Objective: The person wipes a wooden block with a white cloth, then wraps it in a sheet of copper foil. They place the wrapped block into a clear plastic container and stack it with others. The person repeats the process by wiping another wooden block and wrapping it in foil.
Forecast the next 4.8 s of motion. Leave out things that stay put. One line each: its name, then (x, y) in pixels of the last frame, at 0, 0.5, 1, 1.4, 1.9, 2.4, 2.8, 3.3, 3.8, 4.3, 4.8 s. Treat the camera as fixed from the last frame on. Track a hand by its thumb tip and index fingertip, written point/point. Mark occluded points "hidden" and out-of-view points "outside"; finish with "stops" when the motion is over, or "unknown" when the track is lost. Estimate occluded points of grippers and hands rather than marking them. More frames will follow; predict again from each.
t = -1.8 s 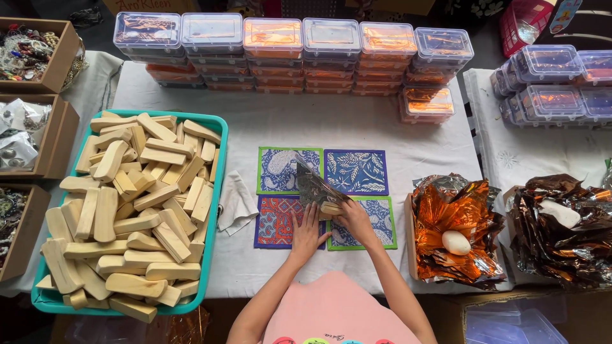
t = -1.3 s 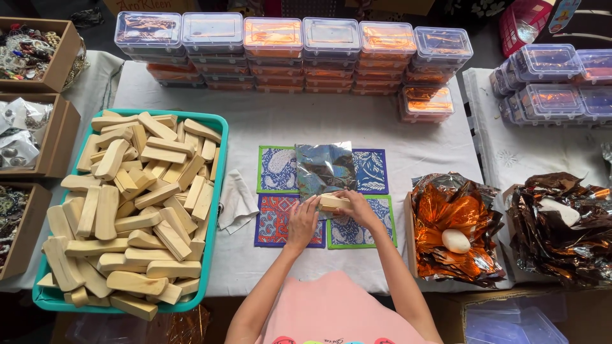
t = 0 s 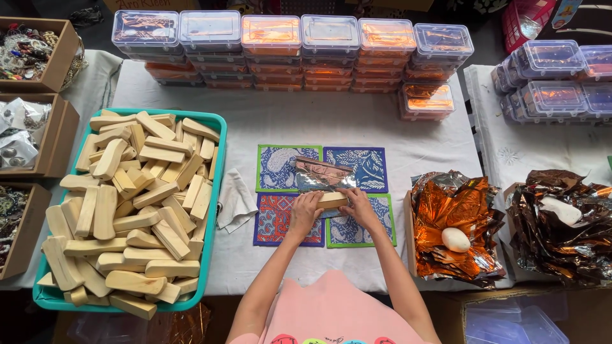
left hand: (323, 211)/(322, 191) (329, 217)/(326, 215) (319, 217)/(316, 212) (319, 212)/(315, 208) (324, 209)/(326, 194) (324, 209)/(323, 199) (324, 203)/(323, 197) (325, 210)/(323, 200) (324, 210)/(322, 200) (322, 204)/(320, 189) (327, 210)/(330, 198)

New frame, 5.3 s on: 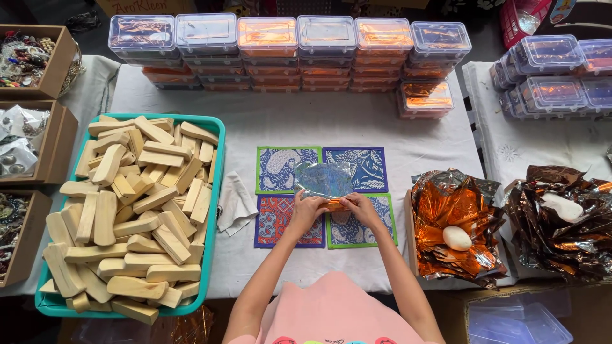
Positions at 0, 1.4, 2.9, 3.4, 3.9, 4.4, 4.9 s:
copper foil sheet: (323, 183) (324, 183) (322, 190) (322, 189) (324, 191) (328, 189) (332, 199)
left hand: (328, 209)/(328, 201) (326, 208)/(323, 182) (317, 208)/(315, 187) (314, 194)/(310, 186) (319, 205)/(319, 184) (327, 195)/(327, 190) (331, 206)/(335, 199)
right hand: (341, 200)/(341, 200) (331, 208)/(330, 187) (333, 204)/(334, 192) (332, 188)/(335, 185) (331, 187)/(336, 184) (339, 191)/(340, 184) (344, 194)/(333, 194)

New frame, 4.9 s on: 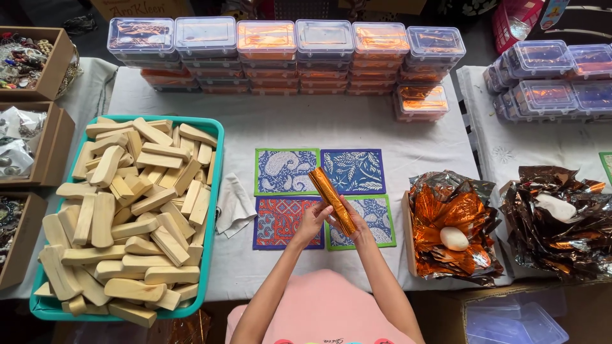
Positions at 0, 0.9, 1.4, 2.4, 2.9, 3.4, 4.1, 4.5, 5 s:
copper foil sheet: (332, 201) (329, 206) (320, 208) (327, 213) (330, 213) (327, 210) (313, 186) (282, 153) (279, 153)
left hand: (331, 208)/(335, 201) (329, 216)/(327, 200) (313, 207)/(299, 193) (317, 219)/(323, 209) (319, 219)/(324, 209) (320, 217)/(322, 206) (306, 197)/(305, 187) (281, 164)/(264, 146) (279, 165)/(271, 157)
right hand: (343, 196)/(333, 196) (338, 205)/(336, 204) (330, 211)/(331, 208) (332, 214)/(338, 203) (353, 207)/(357, 208) (342, 219)/(340, 205) (338, 220)/(351, 202) stops

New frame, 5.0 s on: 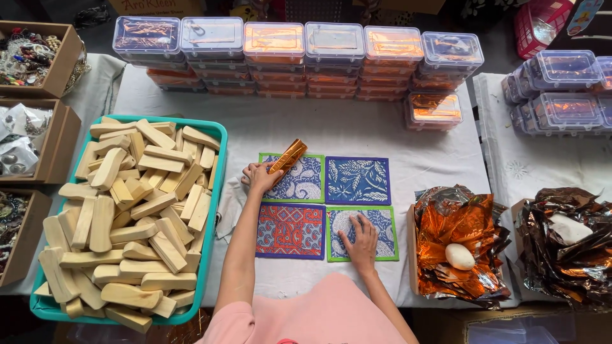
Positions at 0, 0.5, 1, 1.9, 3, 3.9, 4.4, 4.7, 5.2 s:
white cloth: (231, 210) (231, 210) (231, 210) (285, 224) (333, 226) (335, 228) (342, 226) (345, 226) (339, 214)
pale wooden block: (192, 204) (192, 204) (192, 204) (192, 204) hidden (185, 200) (317, 211) (320, 215) hidden
pale wooden block: (200, 212) (200, 212) (200, 212) (200, 212) hidden (196, 205) (323, 219) (325, 223) hidden
left hand: (283, 173)/(274, 164) (280, 171)/(268, 169) (275, 168)/(266, 164) (286, 228)/(283, 231) (193, 203)/(184, 192) (205, 212)/(183, 209) (323, 227)/(310, 210) (317, 229)/(310, 218) (322, 212)/(344, 202)
right hand: (339, 233)/(352, 216) (339, 233)/(352, 216) (339, 233)/(352, 217) (336, 230)/(336, 221) (343, 225)/(345, 219) (346, 224)/(347, 219) (351, 223)/(350, 218) (356, 222)/(355, 217) (347, 223)/(347, 219)

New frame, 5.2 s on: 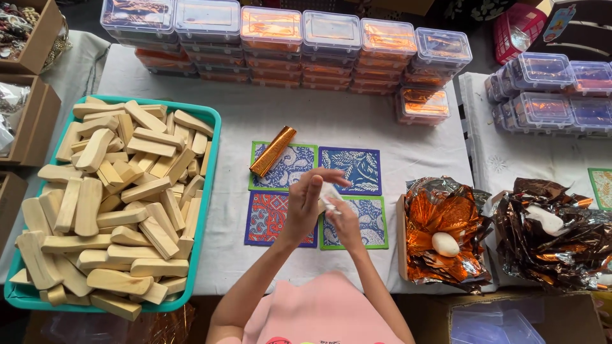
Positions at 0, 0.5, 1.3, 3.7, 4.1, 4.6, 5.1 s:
white cloth: (329, 198) (308, 204) (310, 203) (313, 199) (321, 204) (322, 198) (317, 203)
left hand: (320, 183)/(340, 177) outside/(417, 338) outside unknown
right hand: (336, 207)/(336, 203) (304, 219)/(301, 205) (311, 220)/(307, 203) (316, 200)/(322, 190) (325, 197)/(327, 189) (333, 192)/(320, 190) (325, 198)/(317, 194)

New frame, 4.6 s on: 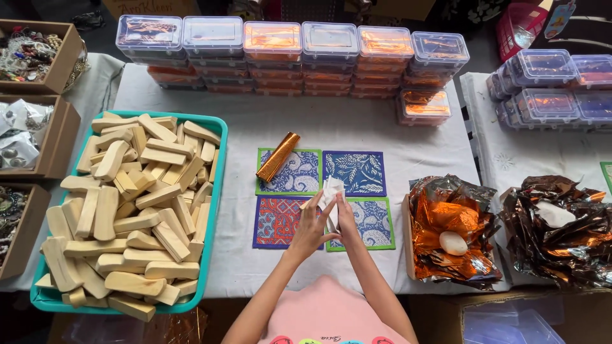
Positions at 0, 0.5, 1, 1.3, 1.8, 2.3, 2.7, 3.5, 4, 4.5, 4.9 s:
white cloth: (331, 199) (327, 204) (350, 210) (348, 206) (332, 211) (345, 205) (332, 210) (352, 210) (331, 208) (341, 213) (351, 211)
pale wooden block: hidden (328, 191) (336, 213) (339, 213) (337, 206) (335, 200) (333, 196) (350, 225) (347, 224) (344, 223) (341, 222)
left hand: (341, 239)/(337, 201) (330, 223)/(314, 188) (327, 214)/(326, 209) (342, 232)/(340, 224) (323, 211)/(314, 193) (341, 231)/(335, 225) (330, 222)/(305, 199) (345, 239)/(339, 223) (326, 226)/(313, 204) (327, 215)/(323, 201) (337, 231)/(335, 217)
right hand: (342, 192)/(329, 192) (334, 199)/(326, 196) (359, 196)/(346, 196) (355, 199)/(342, 196) (341, 201)/(334, 201) (361, 202)/(346, 198) (337, 205)/(327, 201) (365, 202)/(353, 202) (333, 206)/(334, 195) (349, 202)/(339, 210) (364, 204)/(353, 203)

